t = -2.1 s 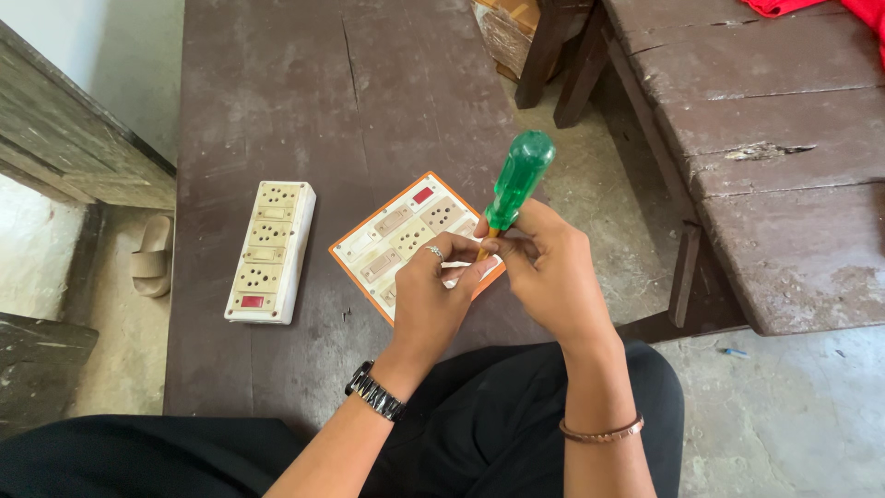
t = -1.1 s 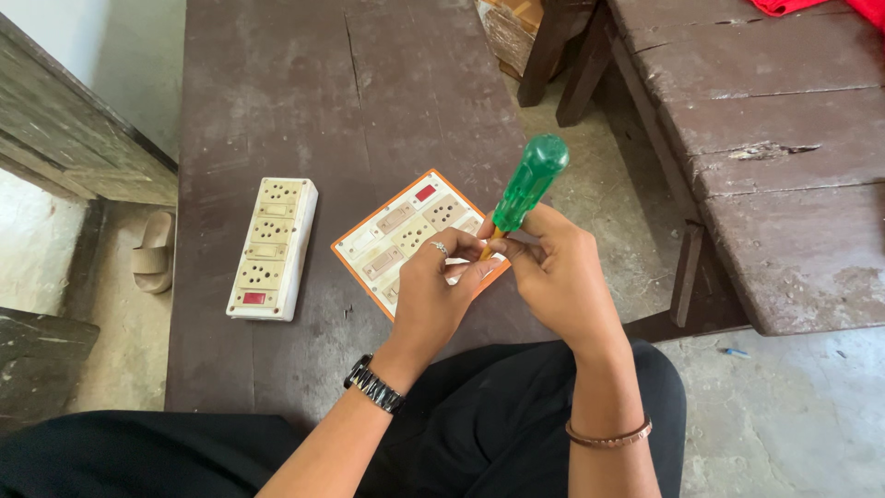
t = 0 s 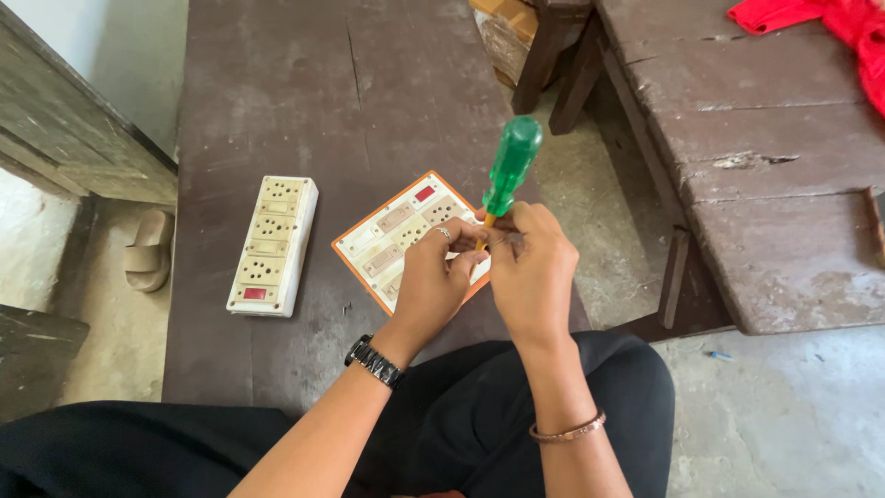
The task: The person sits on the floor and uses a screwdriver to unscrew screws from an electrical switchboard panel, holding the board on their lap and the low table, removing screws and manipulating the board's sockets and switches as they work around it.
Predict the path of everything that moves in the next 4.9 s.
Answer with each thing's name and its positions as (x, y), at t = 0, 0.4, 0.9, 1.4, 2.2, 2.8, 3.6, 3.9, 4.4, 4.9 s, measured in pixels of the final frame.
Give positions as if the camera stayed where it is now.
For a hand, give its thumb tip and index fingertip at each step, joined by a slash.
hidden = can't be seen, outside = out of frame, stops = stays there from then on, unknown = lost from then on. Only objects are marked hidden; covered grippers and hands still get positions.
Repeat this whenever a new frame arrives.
green-handled screwdriver with yellow shaft: (499, 196) (503, 200) (511, 215) (673, 263) (723, 262) (740, 207) (739, 194) (732, 192) (729, 188) (726, 184)
small metal screw: (350, 304) (350, 304) hidden hidden hidden hidden hidden (518, 249) stops
left hand: (479, 253)/(483, 239) (477, 259)/(485, 239) (472, 276)/(479, 242) (344, 323)/(342, 312) (348, 310)/(339, 304) (505, 254)/(503, 248) (516, 256)/(510, 250) stops
right hand: (491, 228)/(487, 213) (489, 233)/(496, 227) (490, 239)/(513, 233) (627, 268)/(649, 257) (682, 259)/(697, 253) (702, 209)/(717, 204) (698, 193)/(712, 188) (692, 191)/(707, 185) (686, 190)/(703, 184) (674, 184)/(695, 176)

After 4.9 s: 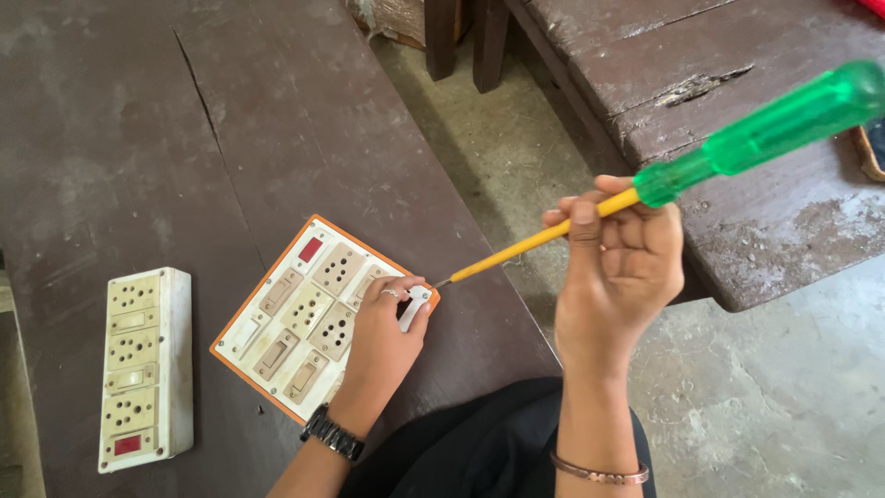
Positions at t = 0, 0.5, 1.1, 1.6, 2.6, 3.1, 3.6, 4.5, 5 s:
green-handled screwdriver with yellow shaft: (650, 188) (531, 204) (509, 204) (499, 208) (474, 210) (471, 218) (472, 222) (499, 248) (521, 234)
left hand: (425, 303)/(421, 283) (419, 303)/(425, 278) (419, 309)/(429, 280) (420, 310)/(428, 280) (449, 290)/(439, 266) (442, 288)/(437, 269) (433, 288)/(439, 269) (427, 317)/(430, 286) (424, 306)/(423, 301)
right hand: (579, 200)/(606, 183) (483, 226)/(504, 197) (464, 231)/(481, 199) (459, 235)/(475, 201) (447, 245)/(453, 212) (442, 252)/(451, 220) (456, 254)/(450, 230) (486, 259)/(484, 244) (499, 257)/(499, 231)

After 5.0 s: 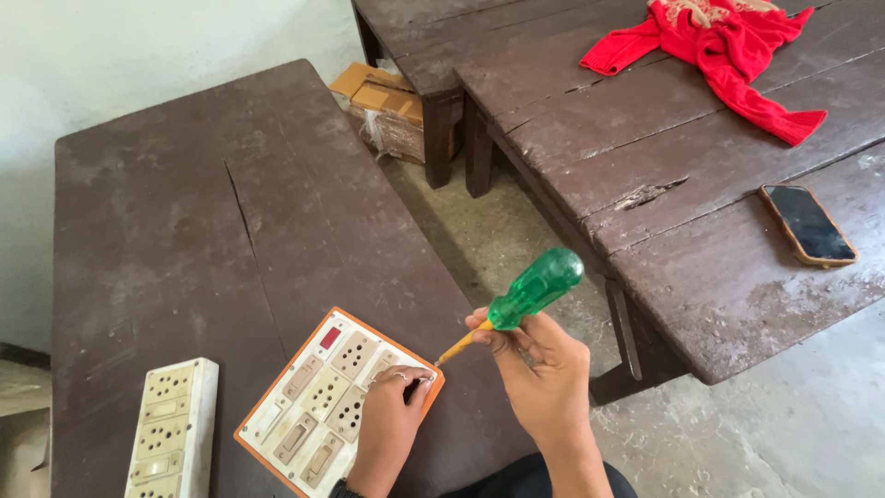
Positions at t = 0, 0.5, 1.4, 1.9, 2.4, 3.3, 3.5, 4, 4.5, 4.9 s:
green-handled screwdriver with yellow shaft: (503, 313) (492, 321) (489, 326) (485, 328) (481, 327) (471, 332) (472, 329) (459, 325) (456, 320) (462, 312)
left hand: (428, 381)/(427, 377) (430, 379)/(427, 375) (429, 379)/(428, 375) (430, 380)/(428, 376) (431, 378)/(428, 373) (432, 378)/(429, 373) (432, 383)/(426, 362) (439, 373)/(436, 359) (434, 369)/(438, 355) (447, 378)/(443, 353)
right hand: (488, 332)/(486, 312) (478, 336)/(476, 322) (476, 341)/(469, 326) (475, 342)/(469, 329) (473, 340)/(466, 325) (462, 343)/(458, 335) (462, 346)/(458, 333) (448, 348)/(448, 327) (445, 349)/(435, 332) (443, 347)/(444, 331)

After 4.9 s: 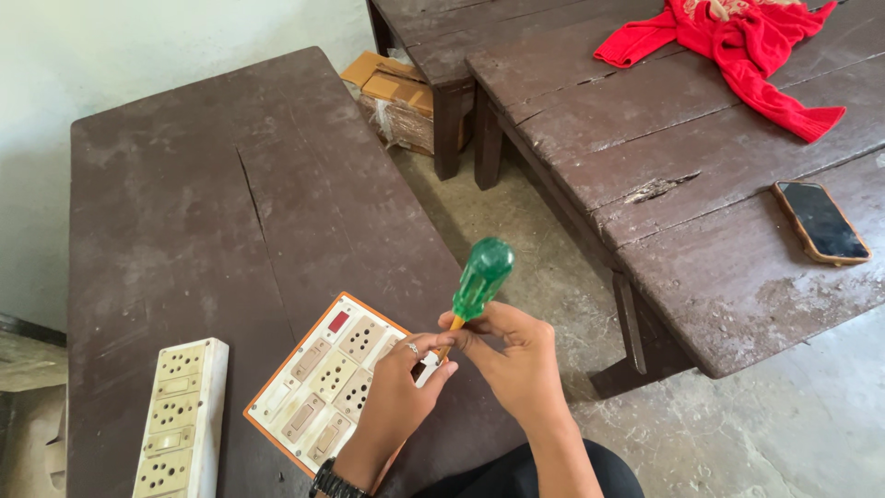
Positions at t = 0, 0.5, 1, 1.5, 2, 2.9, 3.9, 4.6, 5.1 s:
green-handled screwdriver with yellow shaft: (470, 299) (460, 303) (462, 299) (463, 298) (455, 305) (447, 312) (447, 302) (439, 312) (434, 310)
left hand: (454, 365)/(450, 340) (450, 354)/(448, 346) (457, 356)/(451, 336) (451, 349)/(447, 336) (454, 359)/(444, 342) (444, 357)/(439, 334) (445, 356)/(446, 340) (433, 353)/(437, 340) (434, 354)/(437, 341)
right hand: (451, 333)/(452, 317) (442, 339)/(447, 318) (450, 332)/(454, 311) (442, 335)/(449, 315) (445, 337)/(445, 321) (435, 346)/(438, 328) (434, 343)/(449, 324) (433, 342)/(434, 325) (431, 344)/(432, 326)

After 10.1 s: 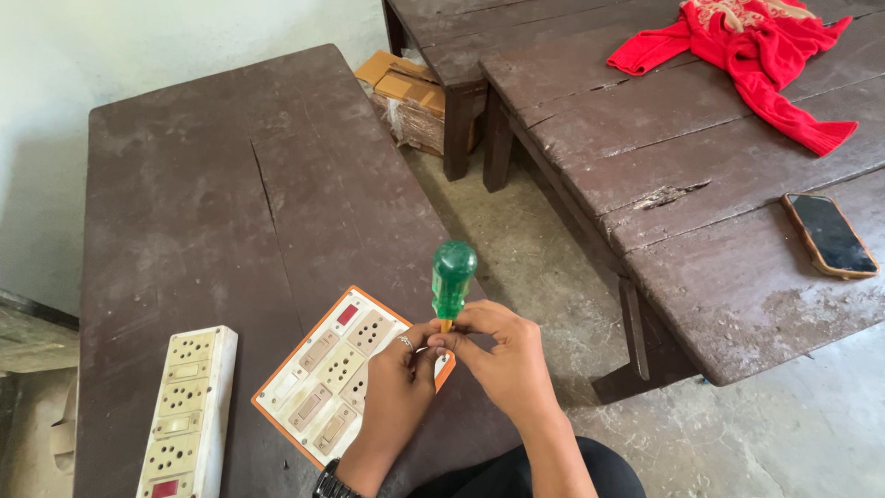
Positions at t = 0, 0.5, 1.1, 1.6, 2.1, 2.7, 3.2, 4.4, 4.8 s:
green-handled screwdriver with yellow shaft: (448, 302) (445, 307) (445, 305) (445, 304) (445, 302) (443, 306) (436, 316) (431, 300) (440, 297)
right hand: (436, 341)/(438, 324) (434, 342)/(438, 325) (434, 343)/(438, 323) (436, 340)/(439, 322) (435, 341)/(439, 323) (436, 342)/(442, 326) (425, 351)/(454, 339) (442, 340)/(443, 317) (439, 340)/(449, 327)

